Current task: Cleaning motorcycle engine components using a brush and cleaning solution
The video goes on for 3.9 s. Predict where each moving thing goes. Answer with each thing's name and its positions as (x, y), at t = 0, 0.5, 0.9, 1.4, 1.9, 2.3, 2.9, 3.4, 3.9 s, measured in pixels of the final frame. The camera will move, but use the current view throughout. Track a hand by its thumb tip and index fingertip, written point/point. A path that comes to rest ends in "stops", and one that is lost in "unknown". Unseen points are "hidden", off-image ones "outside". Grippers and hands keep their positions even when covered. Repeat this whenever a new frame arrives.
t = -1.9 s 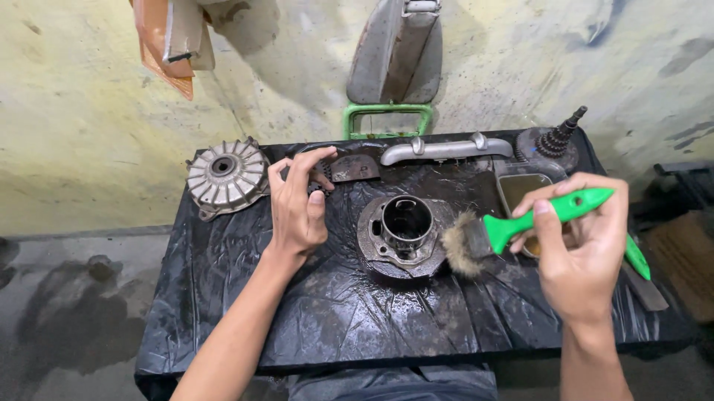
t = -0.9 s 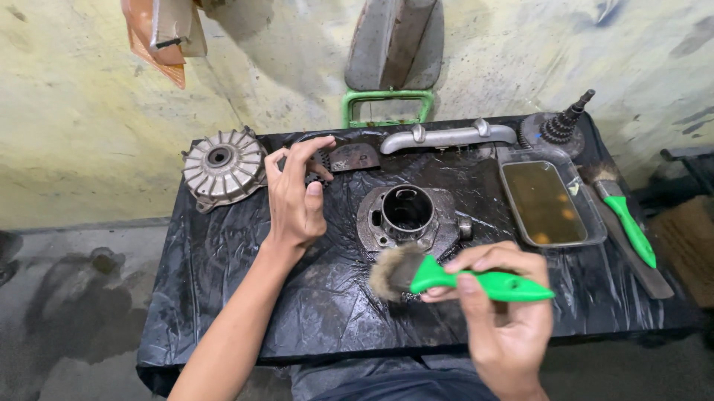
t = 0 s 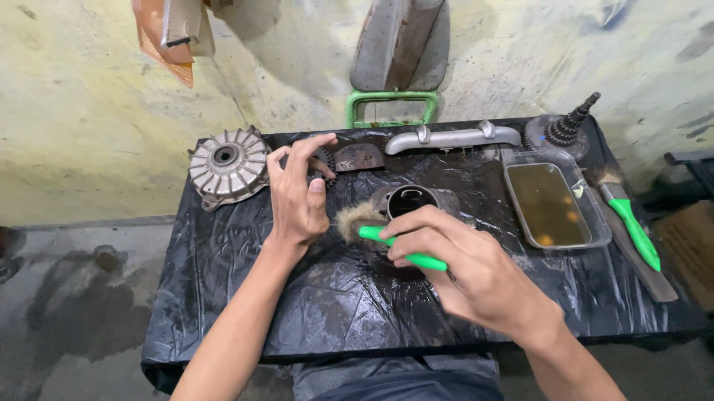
green-handled paintbrush: (385, 237) (388, 220) (382, 214) (403, 247) (409, 242) (453, 253) (384, 211) (372, 191) (449, 164)
right hand: (414, 256)/(398, 257) (383, 233)/(397, 229) (389, 229)/(383, 217) (424, 258)/(424, 248) (424, 248)/(429, 245) (474, 255)/(477, 247) (391, 214)/(395, 203) (367, 186)/(372, 173) (454, 156)/(459, 146)

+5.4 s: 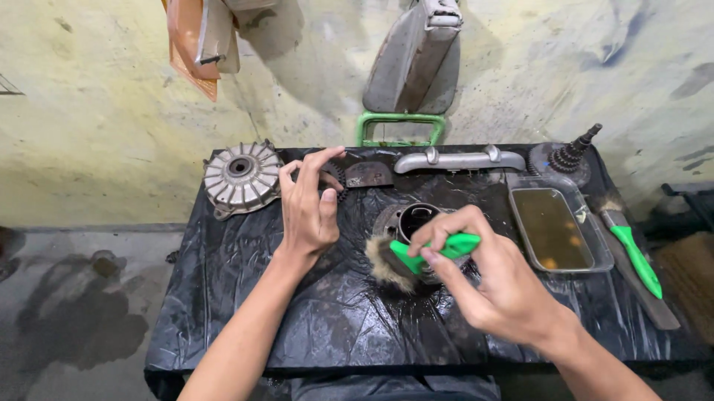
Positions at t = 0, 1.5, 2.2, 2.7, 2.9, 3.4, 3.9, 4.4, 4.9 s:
green-handled paintbrush: (419, 255) (482, 252) (389, 198) (494, 238) (487, 177) (390, 236) (502, 209) (392, 208) (505, 255)
right hand: (431, 254)/(440, 245) (496, 237)/(506, 226) (393, 196)/(395, 192) (501, 215)/(504, 207) (488, 153)/(493, 147) (391, 236)/(394, 228) (512, 185)/(512, 180) (394, 201)/(396, 194) (521, 241)/(528, 234)

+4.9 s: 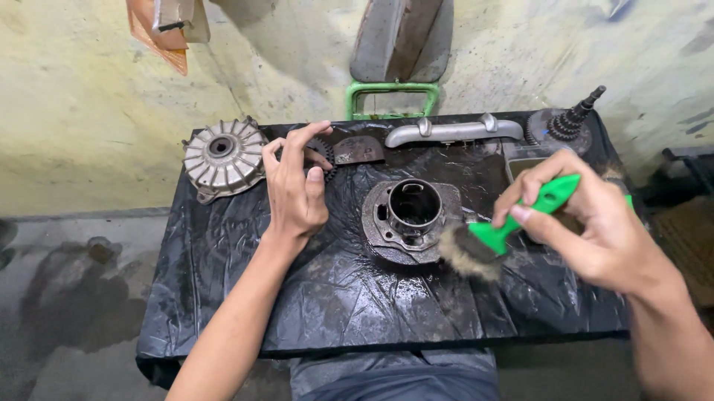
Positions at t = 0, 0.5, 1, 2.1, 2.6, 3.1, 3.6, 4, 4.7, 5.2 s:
green-handled paintbrush: (502, 229) (393, 157) (477, 236) (399, 219) (508, 179) (376, 178) (497, 213) (419, 146) (460, 236) (479, 149)
right hand: (520, 214)/(527, 206) (392, 152)/(393, 147) (496, 214)/(508, 208) (417, 215)/(422, 213) (521, 164)/(529, 152) (382, 170)/(386, 170) (514, 188)/(520, 177) (419, 134)/(420, 130) (482, 216)/(495, 211) (488, 128)/(495, 120)

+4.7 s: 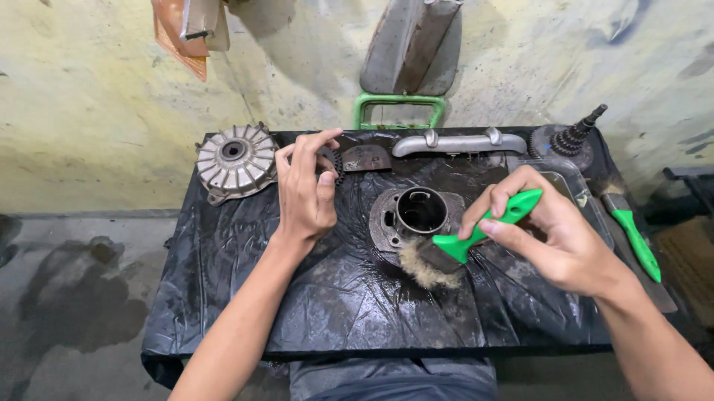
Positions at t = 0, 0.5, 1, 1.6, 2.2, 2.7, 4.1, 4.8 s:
green-handled paintbrush: (466, 242) (486, 160) (385, 220) (492, 273) (535, 262) (493, 284) (440, 303) (412, 309)
right hand: (489, 223)/(501, 219) (495, 140)/(502, 132) (395, 218)/(401, 216) (513, 271)/(520, 265) (562, 254)/(584, 257) (523, 281)/(542, 278) (457, 325)/(478, 329) (417, 342)/(436, 343)

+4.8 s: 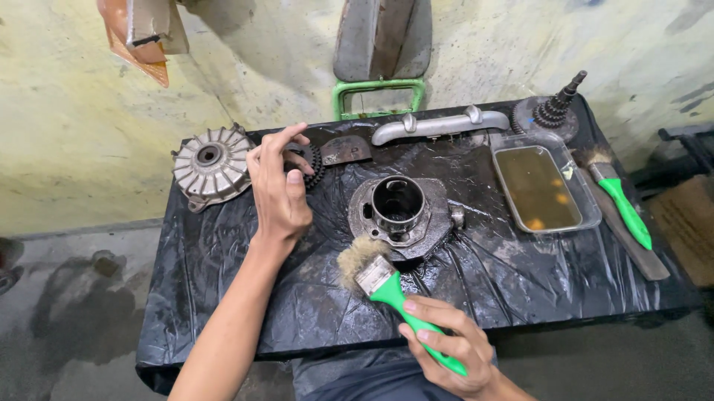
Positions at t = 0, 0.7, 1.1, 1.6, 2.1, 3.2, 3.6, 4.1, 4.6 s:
green-handled paintbrush: (396, 299) (371, 293) (358, 292) (355, 280) (343, 258) (342, 273) (343, 190) (432, 132) (519, 220)
left hand: (291, 171)/(304, 130) (289, 171)/(304, 130) (289, 170)/(301, 128) (286, 170)/(299, 128) (269, 167)/(280, 121) (265, 167)/(276, 120) (261, 167)/(273, 118) (269, 169)/(270, 118) (287, 171)/(304, 132)
right hand: (404, 332)/(420, 331) (377, 326)/(389, 327) (354, 327)/(371, 330) (354, 315)/(367, 315) (338, 290)/(352, 298) (339, 297)/(356, 311) (344, 182)/(343, 145) (442, 102)/(460, 68) (539, 212)/(590, 201)

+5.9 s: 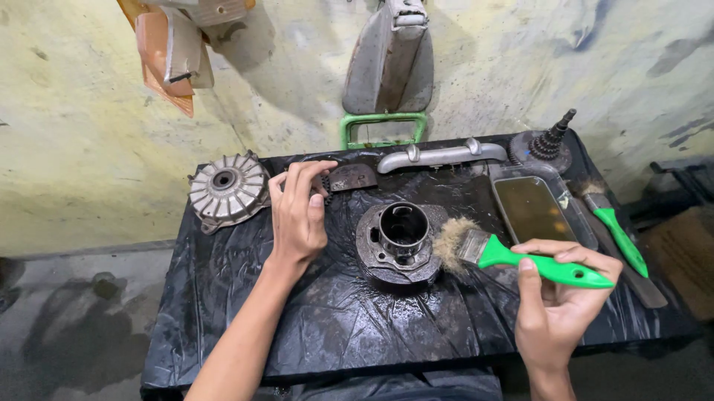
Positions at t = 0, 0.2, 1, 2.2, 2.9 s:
green-handled paintbrush: (511, 257) (514, 239) (367, 254) (344, 230) (459, 273)
left hand: (315, 196)/(334, 167) (315, 196)/(334, 166) (299, 187)/(312, 155) (303, 188)/(313, 151) (313, 190)/(327, 161)
right hand: (530, 258)/(567, 262) (532, 232)/(571, 227) (378, 257)/(366, 254) (345, 236)/(336, 230) (487, 259)/(485, 245)

